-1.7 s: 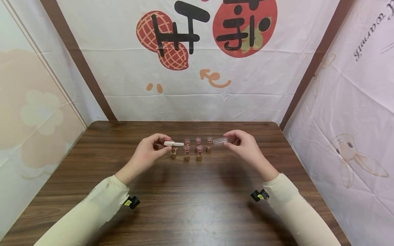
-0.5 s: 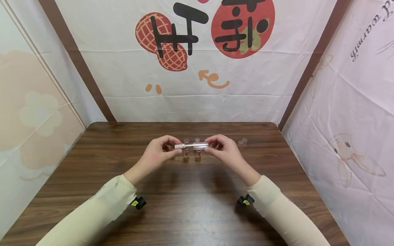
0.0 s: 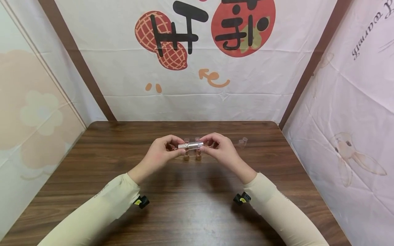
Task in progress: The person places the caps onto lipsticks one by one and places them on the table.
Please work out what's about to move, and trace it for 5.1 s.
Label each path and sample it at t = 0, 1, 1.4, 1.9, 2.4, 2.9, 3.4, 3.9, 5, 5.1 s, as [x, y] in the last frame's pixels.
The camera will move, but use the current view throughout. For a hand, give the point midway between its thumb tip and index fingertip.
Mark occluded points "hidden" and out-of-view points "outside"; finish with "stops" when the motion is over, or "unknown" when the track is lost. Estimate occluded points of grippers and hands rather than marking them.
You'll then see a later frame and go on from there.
gold lipstick tube: [188, 146] [187, 143] [189, 144] [203, 148] [208, 148] [209, 150] [210, 151] stops
clear lipstick cap: [196, 145] [195, 142] [195, 141] [206, 142] [210, 142] [210, 144] [210, 146] stops
left hand: [177, 149] [177, 145] [180, 147] [179, 153] [165, 147] [165, 149] [166, 152] [165, 153] [164, 158] [165, 158]
right hand: [192, 145] [191, 142] [191, 139] [197, 140] [201, 141] [201, 143] [201, 144] [200, 146] [209, 140] [213, 138]

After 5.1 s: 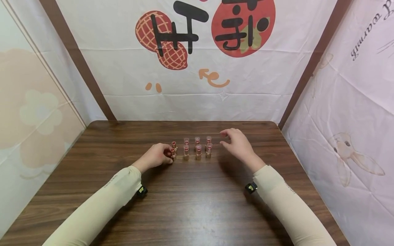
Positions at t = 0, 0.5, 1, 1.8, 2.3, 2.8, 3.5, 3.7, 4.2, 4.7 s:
gold lipstick tube: [172, 154] [171, 152] [167, 149] [169, 147] [169, 146] [173, 146] [180, 145] [182, 144] [186, 145] [188, 146]
clear lipstick cap: [244, 140] [245, 139] [245, 139] [250, 134] [238, 131] [222, 138] [209, 143] [205, 143] [199, 144] [197, 145]
left hand: [165, 157] [163, 155] [159, 152] [158, 150] [160, 148] [164, 148] [170, 148] [171, 147] [174, 147] [178, 147]
right hand: [213, 138] [233, 135] [235, 137] [240, 135] [232, 131] [218, 137] [206, 143] [203, 144] [195, 145] [194, 145]

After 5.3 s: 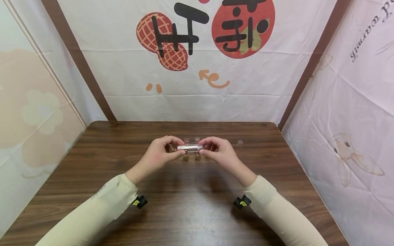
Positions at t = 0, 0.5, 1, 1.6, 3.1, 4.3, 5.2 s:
gold lipstick tube: [187, 148] [186, 148] [190, 153] [189, 157] [193, 163] stops
clear lipstick cap: [195, 148] [193, 148] [194, 149] [192, 151] [193, 156] stops
left hand: [176, 150] [177, 150] [175, 151] [163, 144] [166, 150] [164, 149] [168, 151]
right hand: [192, 148] [191, 147] [188, 147] [183, 150] [184, 157] [206, 139] [230, 138]

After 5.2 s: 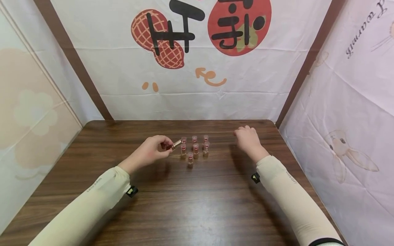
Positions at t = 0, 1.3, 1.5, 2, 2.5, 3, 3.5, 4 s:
gold lipstick tube: [175, 145] [178, 142] [179, 142] [182, 144] [185, 146] [188, 146] [187, 145] [186, 142]
clear lipstick cap: [236, 139] [221, 138] [216, 140] [205, 143] [199, 145] [195, 146] [193, 144] [191, 142]
left hand: [164, 150] [165, 145] [166, 144] [169, 146] [172, 147] stops
right hand: [228, 136] [216, 138] [212, 140] [201, 143] [195, 144] [192, 145] [190, 145] [189, 141]

